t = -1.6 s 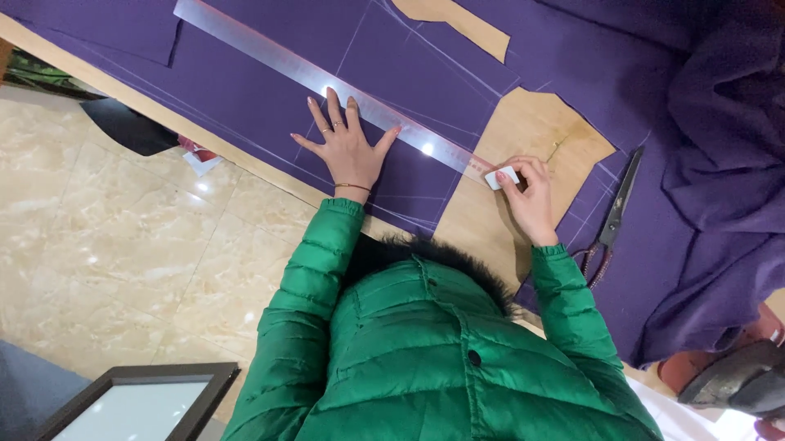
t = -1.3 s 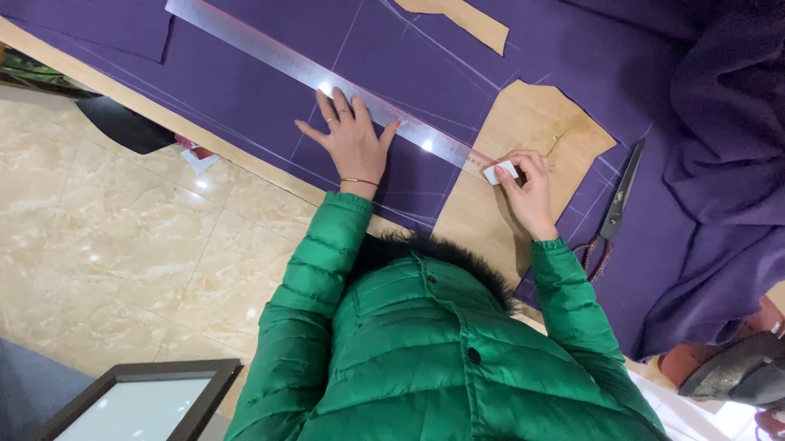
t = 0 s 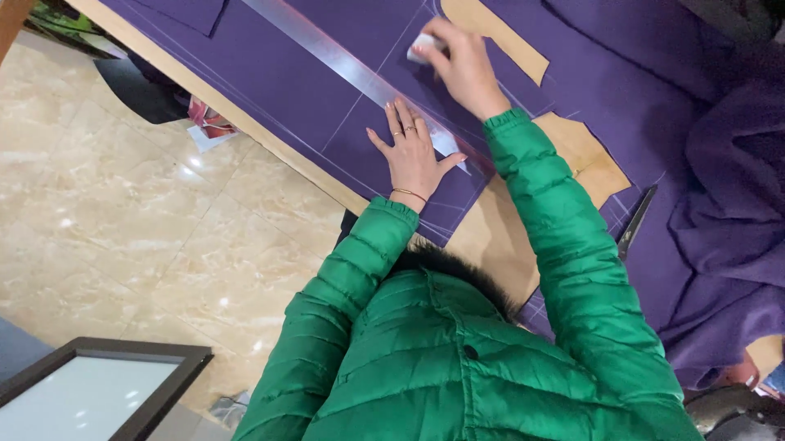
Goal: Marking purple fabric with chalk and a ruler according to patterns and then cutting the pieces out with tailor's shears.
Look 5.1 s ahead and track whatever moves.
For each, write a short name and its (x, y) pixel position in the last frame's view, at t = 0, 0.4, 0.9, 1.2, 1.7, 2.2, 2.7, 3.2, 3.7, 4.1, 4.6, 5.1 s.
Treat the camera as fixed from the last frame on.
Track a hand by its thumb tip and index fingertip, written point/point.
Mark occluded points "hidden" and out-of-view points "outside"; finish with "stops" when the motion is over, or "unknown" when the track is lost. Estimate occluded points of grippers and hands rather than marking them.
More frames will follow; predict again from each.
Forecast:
clear plastic ruler with red markings: (386, 98) (386, 97) (381, 101) (387, 98) (390, 95) (388, 95) (387, 97) (345, 66) (506, 186) (517, 195) (516, 197) (390, 100)
white tailor's chalk: (423, 48) (406, 81) (396, 94) (449, 47) (530, 96) (516, 93) (477, 36) (410, 94) (415, 63) (445, 100) (543, 176) (487, 200)
chalk-marked purple fabric piece: (319, 80) (319, 80) (319, 80) (319, 80) (319, 80) (319, 80) (326, 82) (315, 72) (316, 76) (316, 76) (316, 76) (301, 53)
left hand: (466, 154)/(409, 114) (463, 155)/(407, 113) (463, 158)/(404, 116) (464, 153)/(408, 113) (467, 153)/(411, 111) (467, 154)/(410, 112) (469, 155)/(412, 113) (473, 154)/(420, 139) (461, 145)/(416, 131) (451, 152)/(415, 137) (453, 155)/(428, 136) (481, 100)/(486, 73)
right hand: (416, 53)/(422, 54) (405, 81)/(410, 82) (404, 80)/(405, 90) (456, 49)/(460, 55) (527, 94)/(529, 98) (510, 87)/(512, 88) (471, 33)/(473, 37) (406, 107)/(398, 106) (406, 64)/(405, 57) (447, 108)/(447, 99) (536, 178)/(539, 170) (484, 194)/(493, 203)

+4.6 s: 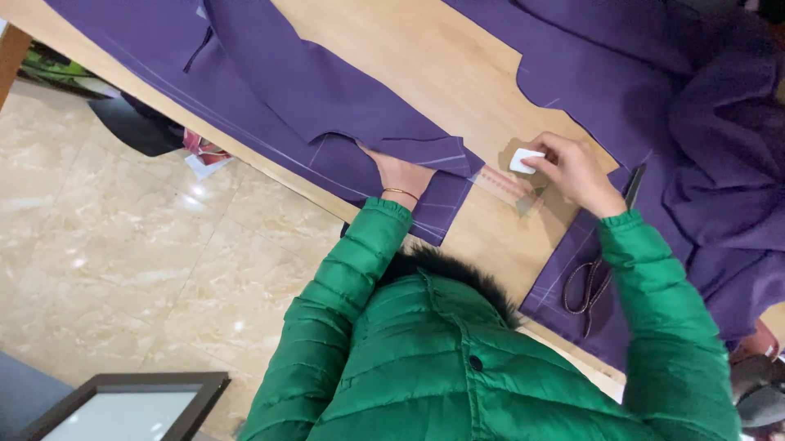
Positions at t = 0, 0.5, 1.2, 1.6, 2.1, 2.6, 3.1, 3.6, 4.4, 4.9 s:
clear plastic ruler with red markings: (503, 185) (366, 106) (544, 151) (561, 161) (561, 167) (561, 167) (561, 167) (561, 167) (572, 170) (539, 166)
white tailor's chalk: (526, 160) (474, 192) (538, 242) (527, 211) (533, 210) (533, 210) (533, 210) (533, 210) (538, 217) (520, 214)
chalk-marked purple fabric piece: (288, 92) (273, 71) (280, 53) (278, 54) (261, 32) outside (315, 26) (305, 55) (312, 51) (304, 46)
left hand: (437, 152)/(410, 137) (456, 95)/(456, 68) outside outside outside outside (187, 55)/(195, 45) outside (401, 182)/(423, 146) (359, 158)/(381, 119)
right hand: (521, 164)/(523, 156) (472, 187)/(482, 194) (549, 240)/(546, 244) (535, 193)/(554, 196) (468, 86)/(481, 73) (448, 128)/(458, 95) (435, 177)/(432, 168) (478, 127)/(486, 115) (532, 218)/(551, 225) (537, 213)/(543, 220)

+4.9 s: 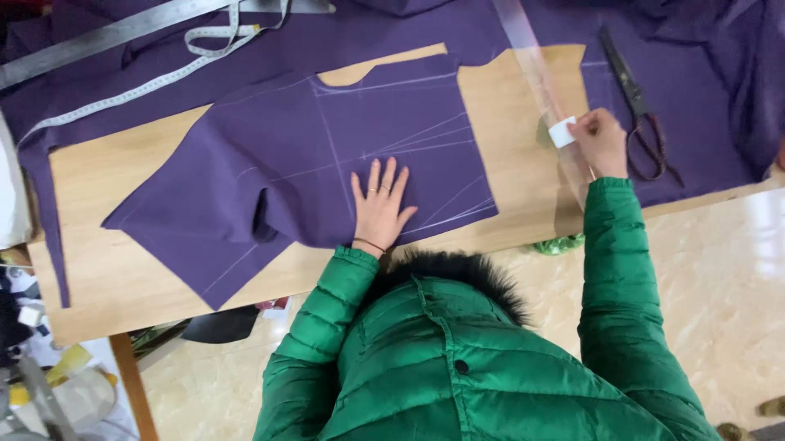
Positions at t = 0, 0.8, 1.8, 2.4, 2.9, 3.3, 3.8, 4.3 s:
clear plastic ruler with red markings: (542, 86) (506, 114) (370, 172) (367, 167) (369, 167) (370, 164) (329, 37) (331, 42)
white tailor's chalk: (563, 132) (511, 161) (410, 267) (378, 143) (415, 149) (375, 123) (377, 117) (421, 250)
chalk-marked purple fabric piece: (313, 172) (313, 172) (313, 172) (313, 172) (313, 172) (301, 160) (291, 169) (285, 173)
left hand: (411, 204)/(404, 165) (379, 204)/(373, 169) (388, 194)/(369, 150) (386, 197)/(369, 151) (388, 197)/(370, 149) (385, 191)/(373, 158) (392, 187)/(392, 176) (422, 203)/(425, 180)
right hand: (574, 119)/(583, 120) (517, 154)/(532, 160) (422, 256)/(431, 259) (385, 144)/(390, 129) (435, 143)/(441, 141) (381, 144)/(385, 137) (385, 124)/(384, 111) (421, 256)/(424, 258)

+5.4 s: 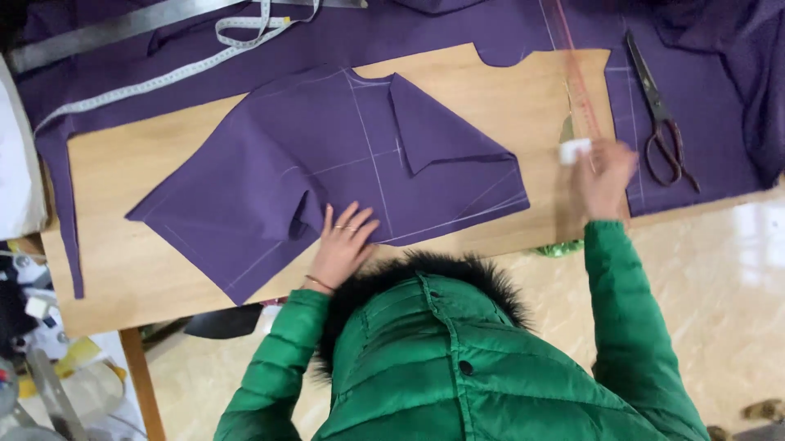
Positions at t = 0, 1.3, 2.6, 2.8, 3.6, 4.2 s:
clear plastic ruler with red markings: (577, 80) (584, 92) (485, 183) (484, 181) (482, 188) (283, 255)
white tailor's chalk: (574, 151) (585, 153) (608, 208) (609, 208) (604, 223) (463, 251)
chalk-marked purple fabric piece: (325, 178) (350, 165) (342, 159) stops
left hand: (363, 243)/(370, 221) (397, 171)/(377, 126) (441, 205)/(419, 173) (441, 203)/(417, 171) (426, 197)/(394, 172) (240, 300)/(253, 236)
right hand: (561, 170)/(573, 170) (595, 158)/(598, 164) (612, 204)/(613, 208) (613, 205)/(615, 207) (606, 221)/(603, 219) (464, 251)/(465, 243)

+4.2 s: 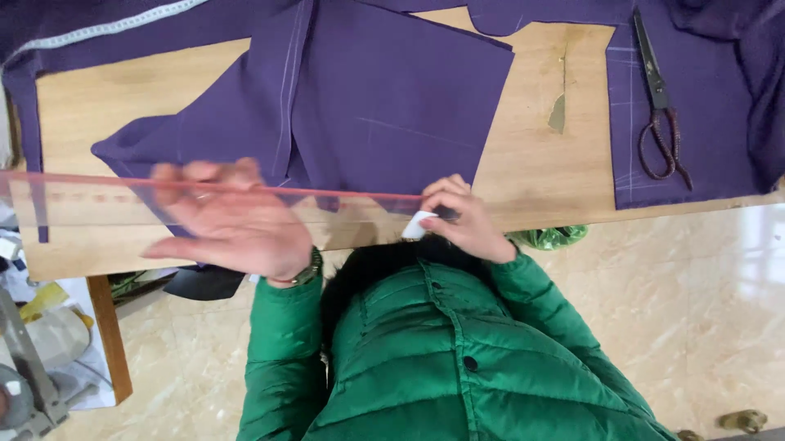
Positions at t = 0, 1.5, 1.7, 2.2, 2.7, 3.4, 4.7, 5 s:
clear plastic ruler with red markings: (208, 206) (472, 177) (473, 156) (476, 162) (428, 188) (442, 187) (451, 189) (452, 188)
white tailor's chalk: (418, 225) (529, 187) (532, 191) (526, 193) (506, 191) (509, 196) (520, 162) (497, 126)
left hand: (144, 244)/(161, 178) (459, 228)/(448, 199) (464, 218)/(453, 190) (461, 221)/(451, 193) (425, 249)/(413, 226) (436, 245)/(425, 222) (443, 248)/(431, 224) (442, 247)/(430, 223)
right hand: (418, 225)/(421, 218) (524, 188)/(527, 184) (531, 189)/(533, 187) (526, 191)/(528, 188) (505, 191)/(507, 186) (505, 194)/(508, 191) (519, 155)/(521, 144) (496, 128)/(494, 119)

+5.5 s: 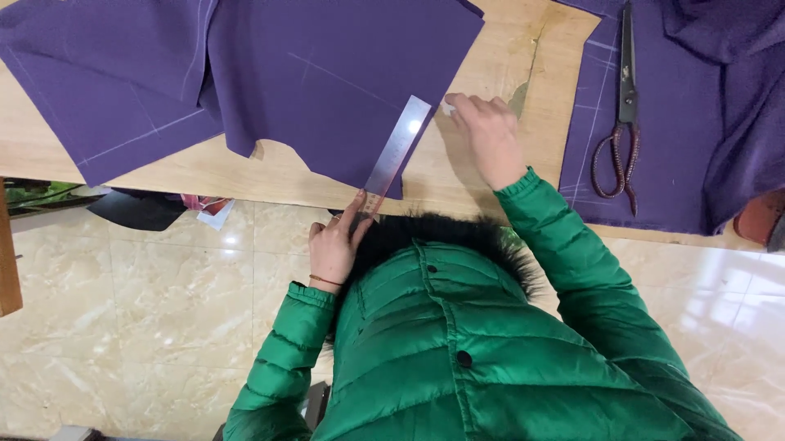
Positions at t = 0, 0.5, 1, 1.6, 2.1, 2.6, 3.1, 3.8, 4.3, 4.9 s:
clear plastic ruler with red markings: (392, 159) (392, 158) (393, 157) (392, 157) (393, 156) (185, 168) (355, 118) (381, 128) (379, 125) (377, 121)
white tailor's chalk: (448, 107) (426, 127) (422, 129) (424, 129) (447, 120) (447, 181) (455, 191) (462, 192) (467, 185) (450, 150)
left hand: (370, 222)/(362, 194) (372, 223)/(364, 194) (372, 222)/(364, 194) (372, 222)/(364, 193) (371, 222)/(363, 194) outside/(5, 115) (340, 114)/(273, 89) (353, 110)/(311, 69) (368, 121)/(308, 69) (368, 119)/(308, 70)
right hand: (451, 113)/(445, 105) (429, 131)/(422, 122) (427, 135)/(419, 125) (426, 136)/(418, 127) (464, 122)/(457, 108) (438, 184)/(439, 185) (460, 185)/(467, 185) (466, 184)/(472, 188) (471, 179)/(476, 183) (443, 137)/(448, 132)

